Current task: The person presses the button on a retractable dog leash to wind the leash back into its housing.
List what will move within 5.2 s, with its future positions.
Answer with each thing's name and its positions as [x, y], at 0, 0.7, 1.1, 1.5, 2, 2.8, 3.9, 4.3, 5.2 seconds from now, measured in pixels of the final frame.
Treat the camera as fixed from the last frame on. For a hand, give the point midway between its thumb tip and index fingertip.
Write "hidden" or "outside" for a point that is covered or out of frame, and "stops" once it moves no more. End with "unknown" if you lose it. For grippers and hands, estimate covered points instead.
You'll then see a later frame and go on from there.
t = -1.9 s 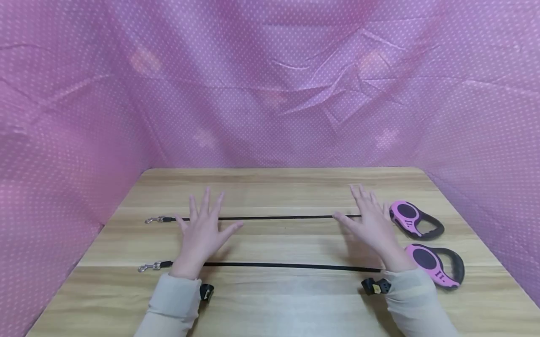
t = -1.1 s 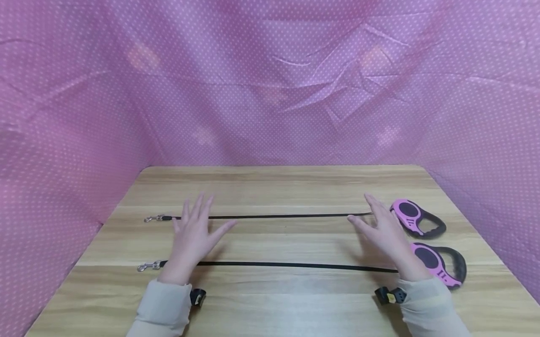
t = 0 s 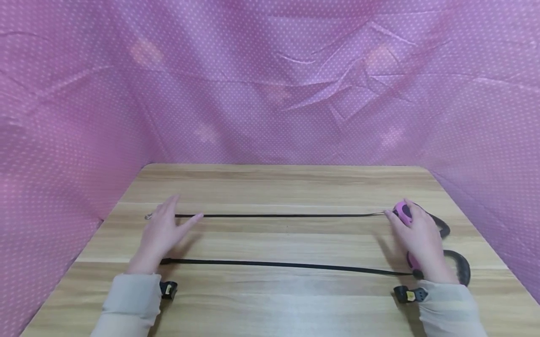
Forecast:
left hand: [186, 202] [181, 198] [178, 197] [175, 196] [177, 202] [175, 215] [161, 228] [161, 222] [159, 200]
right hand: [393, 204] [405, 206] [404, 209] [403, 210] [406, 218] [411, 218] [411, 231] [409, 236] [400, 217]

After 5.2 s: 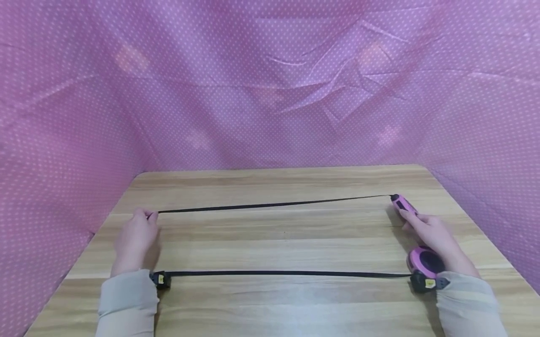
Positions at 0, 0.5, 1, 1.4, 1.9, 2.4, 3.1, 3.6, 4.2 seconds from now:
pink and black retractable dog leash: [405, 206] [413, 202] [416, 203] [417, 202] [415, 200] [412, 201] [408, 203] [406, 202] [401, 203]
left hand: [150, 213] [142, 212] [136, 211] [135, 210] [137, 209] [139, 210] [140, 210] [143, 209] [147, 208]
right hand: [401, 219] [415, 215] [420, 220] [421, 220] [418, 218] [413, 216] [411, 217] [409, 218] [407, 219]

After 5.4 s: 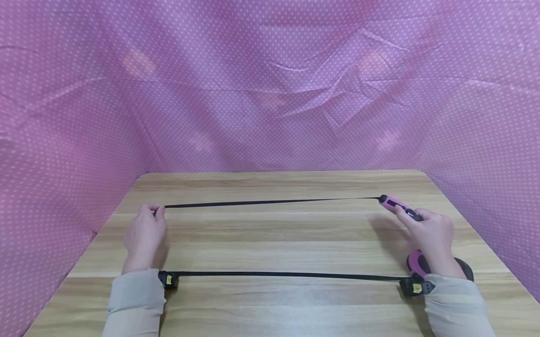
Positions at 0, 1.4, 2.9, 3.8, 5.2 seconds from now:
pink and black retractable dog leash: [397, 205] [391, 206] [388, 207] [384, 208] [383, 208]
left hand: [156, 208] [159, 206] [167, 207] [173, 206] [180, 207]

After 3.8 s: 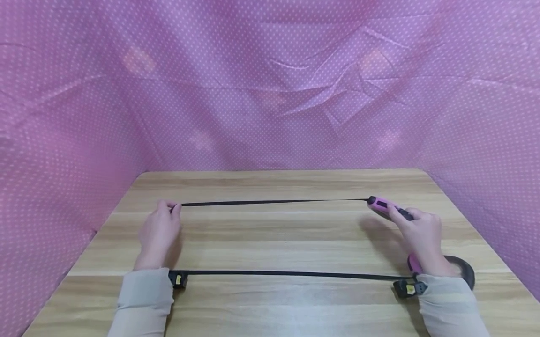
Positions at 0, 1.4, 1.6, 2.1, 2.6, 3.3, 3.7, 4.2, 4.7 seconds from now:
pink and black retractable dog leash: [385, 207] [383, 207] [383, 207] [383, 206] [379, 206] [377, 207] [374, 207] [371, 209] [369, 209]
left hand: [173, 204] [179, 205] [181, 205] [182, 206] [184, 206] [186, 206] [187, 206] stops
right hand: [393, 218] [390, 219] [390, 219] [389, 218] [386, 217] [384, 218] [382, 218] [378, 220] [377, 220]

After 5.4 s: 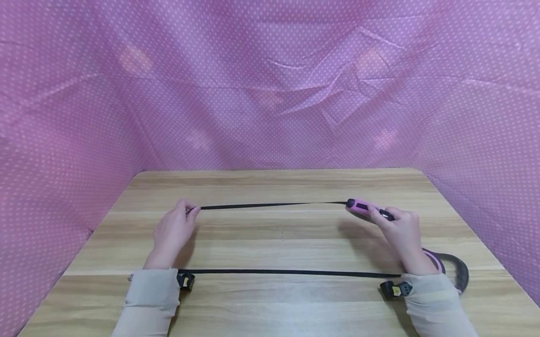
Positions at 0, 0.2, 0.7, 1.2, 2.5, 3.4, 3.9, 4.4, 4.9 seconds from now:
left hand: [192, 208] [193, 208] [198, 208] [198, 208] [199, 209] [203, 208] [204, 208] stops

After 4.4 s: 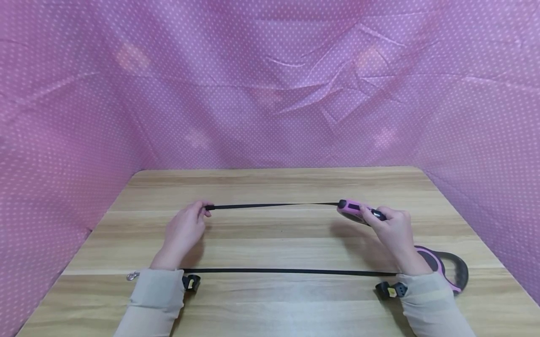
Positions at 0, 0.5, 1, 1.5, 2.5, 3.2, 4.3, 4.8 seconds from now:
pink and black retractable dog leash: [355, 210] [354, 210] [351, 211] [349, 212] [347, 214] [345, 215] stops
left hand: [205, 207] [206, 208] [208, 208] [209, 208] [212, 209] [216, 210] [224, 214] [225, 213]
right hand: [365, 218] [363, 218] [360, 219] [357, 220] [356, 221] [352, 222] stops

